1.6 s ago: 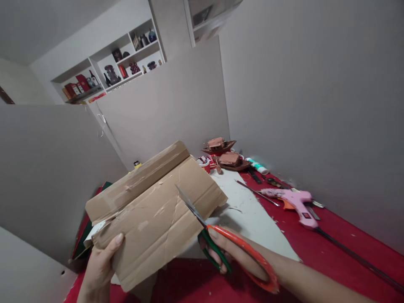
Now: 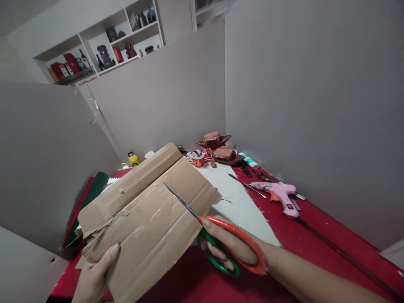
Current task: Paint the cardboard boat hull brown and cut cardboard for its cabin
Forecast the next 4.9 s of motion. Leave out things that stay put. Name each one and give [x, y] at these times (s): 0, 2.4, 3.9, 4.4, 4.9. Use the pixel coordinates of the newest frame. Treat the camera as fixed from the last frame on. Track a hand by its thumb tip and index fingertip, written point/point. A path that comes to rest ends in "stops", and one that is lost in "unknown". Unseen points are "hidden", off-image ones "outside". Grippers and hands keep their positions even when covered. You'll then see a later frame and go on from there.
scissors with orange and green handles: [207, 228] [244, 190] [200, 224] [198, 226] [199, 231]
large creased cardboard sheet: [148, 219] [160, 211] [117, 152] [111, 163] [126, 167]
left hand: [116, 242]/[116, 231] [92, 192]/[103, 186] [149, 183]/[155, 186] [149, 189]/[151, 189] [165, 199]/[162, 196]
right hand: [201, 219]/[206, 250] [219, 202]/[212, 187] [194, 237]/[196, 229] [191, 238]/[197, 235] [189, 238]/[192, 235]

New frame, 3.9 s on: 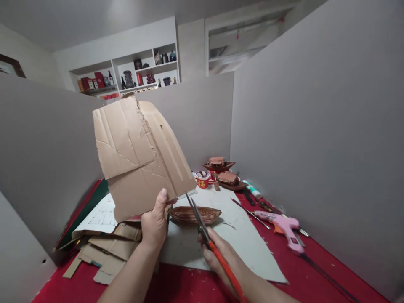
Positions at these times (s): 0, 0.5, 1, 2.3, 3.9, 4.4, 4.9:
scissors with orange and green handles: [207, 240] [203, 243] [205, 247] [205, 246] [211, 243] [209, 242] [206, 251]
large creased cardboard sheet: [138, 157] [130, 166] [144, 172] [149, 174] [155, 179] [151, 179] [135, 174]
left hand: [163, 191]/[165, 196] [161, 197]/[160, 197] [176, 209]/[172, 205] [176, 208]/[174, 208] [186, 215]/[188, 228] [173, 211]/[170, 211] [155, 200]/[153, 199]
right hand: [200, 252]/[201, 246] [195, 254]/[201, 254] [195, 252]/[196, 252] [199, 249]/[203, 264] [209, 237]/[203, 261] [211, 235]/[199, 262] [211, 244]/[199, 274]

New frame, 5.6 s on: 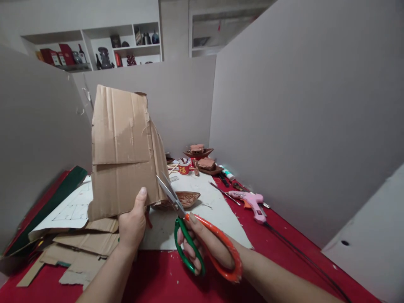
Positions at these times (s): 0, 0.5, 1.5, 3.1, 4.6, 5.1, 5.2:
scissors with orange and green handles: [187, 222] [195, 214] [196, 214] [179, 243] [102, 226] [91, 215] [94, 213]
large creased cardboard sheet: [125, 153] [133, 156] [150, 161] [130, 176] [76, 173] [78, 213] [78, 213]
small rectangular cardboard piece: hidden hidden hidden hidden [24, 209] [24, 220] outside
right hand: [187, 212]/[178, 242] [192, 203]/[181, 231] [190, 205]/[182, 230] [188, 238]/[170, 263] [99, 217]/[110, 240] [84, 228]/[87, 226] [86, 223]/[91, 227]

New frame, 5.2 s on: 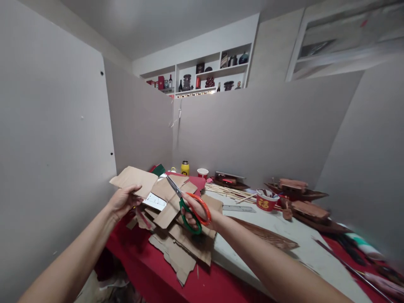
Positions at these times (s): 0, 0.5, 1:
scissors with orange and green handles: [185, 201] [264, 288] [298, 298]
small rectangular cardboard piece: [134, 181] [169, 195] [241, 217]
left hand: [140, 184]/[144, 185] [179, 203]/[171, 203] [255, 230]/[240, 227]
right hand: [175, 206]/[174, 210] [262, 299]/outside [296, 248]/[269, 237]

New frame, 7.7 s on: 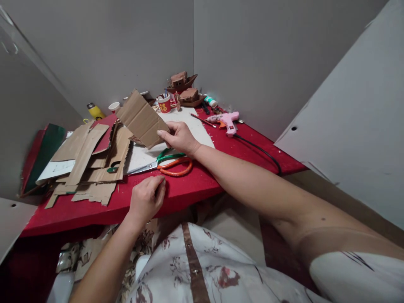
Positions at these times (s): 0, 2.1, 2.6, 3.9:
small rectangular cardboard piece: [143, 120] [152, 116] [147, 137] [141, 149]
left hand: [163, 183]/[165, 181] [143, 161]/[141, 156] [130, 135]/[129, 134] [147, 158]/[138, 134]
right hand: [157, 132]/[165, 139] [161, 128]/[161, 125] [157, 135]/[157, 133] [152, 138]/[152, 146]

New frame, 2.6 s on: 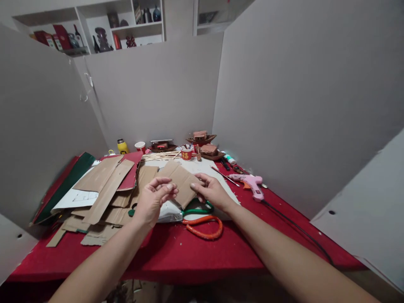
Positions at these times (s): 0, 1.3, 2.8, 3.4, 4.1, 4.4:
small rectangular cardboard piece: [177, 183] [176, 198] [176, 198] [176, 198] [178, 202] [176, 202]
left hand: [176, 185]/[170, 182] [186, 212]/[178, 183] [166, 182]/[166, 179] [182, 211]/[186, 202] [171, 208]/[184, 197] [170, 206]/[182, 196]
right hand: [188, 183]/[187, 181] [190, 190]/[188, 198] [183, 224]/[187, 232] [192, 264]/[172, 272] [188, 223]/[188, 221] [182, 217]/[181, 214]

